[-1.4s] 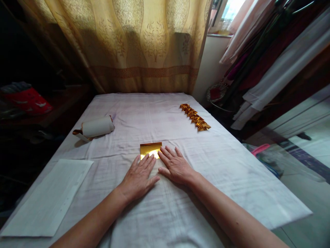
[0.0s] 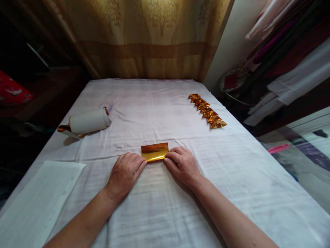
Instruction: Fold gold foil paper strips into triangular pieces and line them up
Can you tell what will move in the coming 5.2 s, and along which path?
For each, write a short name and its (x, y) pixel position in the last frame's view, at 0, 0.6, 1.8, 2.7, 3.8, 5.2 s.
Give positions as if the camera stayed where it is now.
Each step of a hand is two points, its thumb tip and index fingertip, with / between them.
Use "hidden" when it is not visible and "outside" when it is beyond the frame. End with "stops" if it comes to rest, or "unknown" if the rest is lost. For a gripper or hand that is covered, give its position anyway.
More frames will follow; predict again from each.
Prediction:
left hand: (146, 163)/(145, 163) (144, 159)/(139, 165) (161, 181)/(163, 164) (160, 179)/(162, 164) (160, 180)/(159, 162) (141, 159)/(140, 151)
right hand: (165, 158)/(165, 159) (166, 155)/(169, 159) (165, 154)/(170, 158) (165, 154)/(166, 156) (169, 155)/(165, 156) (169, 157)/(166, 151)

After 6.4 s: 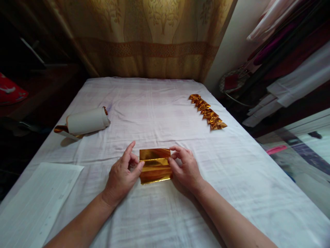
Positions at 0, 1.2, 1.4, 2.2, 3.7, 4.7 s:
gold foil paper sheet with white back: (155, 165) (155, 160) (155, 158) (150, 161) (154, 163) (154, 162)
left hand: (140, 161)/(136, 142) (164, 188)/(165, 167) (162, 185)/(162, 163) (151, 171)/(148, 165) (149, 177)/(149, 177) (147, 170)/(148, 164)
right hand: (172, 157)/(169, 150) (168, 157)/(169, 148) (166, 162)/(166, 151) (160, 174)/(152, 174) (162, 172)/(160, 175) (164, 165)/(169, 167)

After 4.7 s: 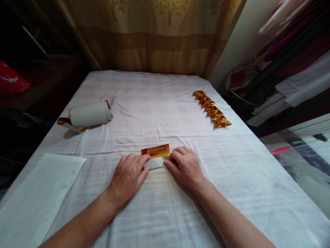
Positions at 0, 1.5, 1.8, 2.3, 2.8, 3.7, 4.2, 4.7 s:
left hand: (149, 165)/(150, 159) (149, 166)/(147, 165) (149, 167)/(147, 166) (155, 165)/(147, 164) (143, 167)/(141, 165) (145, 167)/(142, 162) (145, 167)/(144, 159) (145, 167)/(146, 161)
right hand: (165, 160)/(171, 163) (161, 163)/(165, 159) (167, 162)/(170, 158) (167, 162)/(170, 158) (168, 161)/(169, 157) (168, 161)/(169, 156) (167, 160)/(166, 151) (166, 162)/(166, 152)

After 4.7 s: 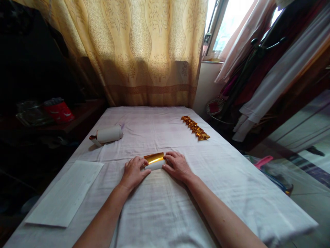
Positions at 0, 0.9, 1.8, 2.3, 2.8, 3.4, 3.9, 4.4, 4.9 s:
left hand: (147, 170)/(148, 166) (148, 171)/(149, 163) (150, 174)/(151, 163) (148, 163)/(144, 153) (148, 165)/(147, 156) (158, 181)/(158, 165) (156, 178)/(156, 166) (153, 171)/(155, 170) (149, 164)/(151, 161)
right hand: (163, 166)/(163, 159) (165, 168)/(165, 164) (167, 161)/(164, 163) (168, 157)/(166, 161) (167, 160)/(165, 155) (168, 161)/(165, 153) (166, 170)/(163, 167) (164, 167)/(162, 168) (164, 162)/(163, 164)

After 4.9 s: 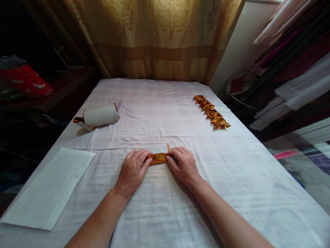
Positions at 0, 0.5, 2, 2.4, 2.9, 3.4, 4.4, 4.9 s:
left hand: (149, 158)/(152, 154) (165, 175)/(167, 162) (164, 174)/(166, 162) (164, 174)/(166, 162) (164, 174)/(167, 162) (163, 174)/(165, 162) (142, 177)/(147, 164) (144, 177)/(149, 164)
right hand: (168, 155)/(167, 157) (167, 155)/(166, 156) (167, 156)/(166, 156) (167, 157)/(165, 155) (172, 156)/(164, 155) (166, 157)/(165, 156) (168, 156)/(165, 156) (148, 174)/(146, 157)

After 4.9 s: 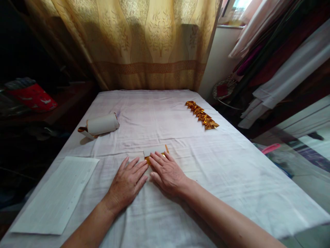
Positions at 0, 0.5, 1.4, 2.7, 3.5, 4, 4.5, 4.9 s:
gold foil paper sheet with white back: (155, 154) (155, 156) (156, 155) (159, 155) (163, 153) stops
left hand: (146, 177)/(150, 165) (146, 176)/(149, 166) (151, 177)/(153, 165) (154, 164)/(153, 164) (159, 167)/(158, 166) (156, 166)/(155, 166) (157, 162)/(154, 165) (156, 162)/(153, 165)
right hand: (150, 174)/(147, 159) (165, 174)/(160, 157) (159, 178)/(156, 161) (164, 166)/(159, 162) (161, 166)/(159, 163) (162, 163)/(160, 165) (160, 161)/(161, 164) (160, 160)/(162, 163)

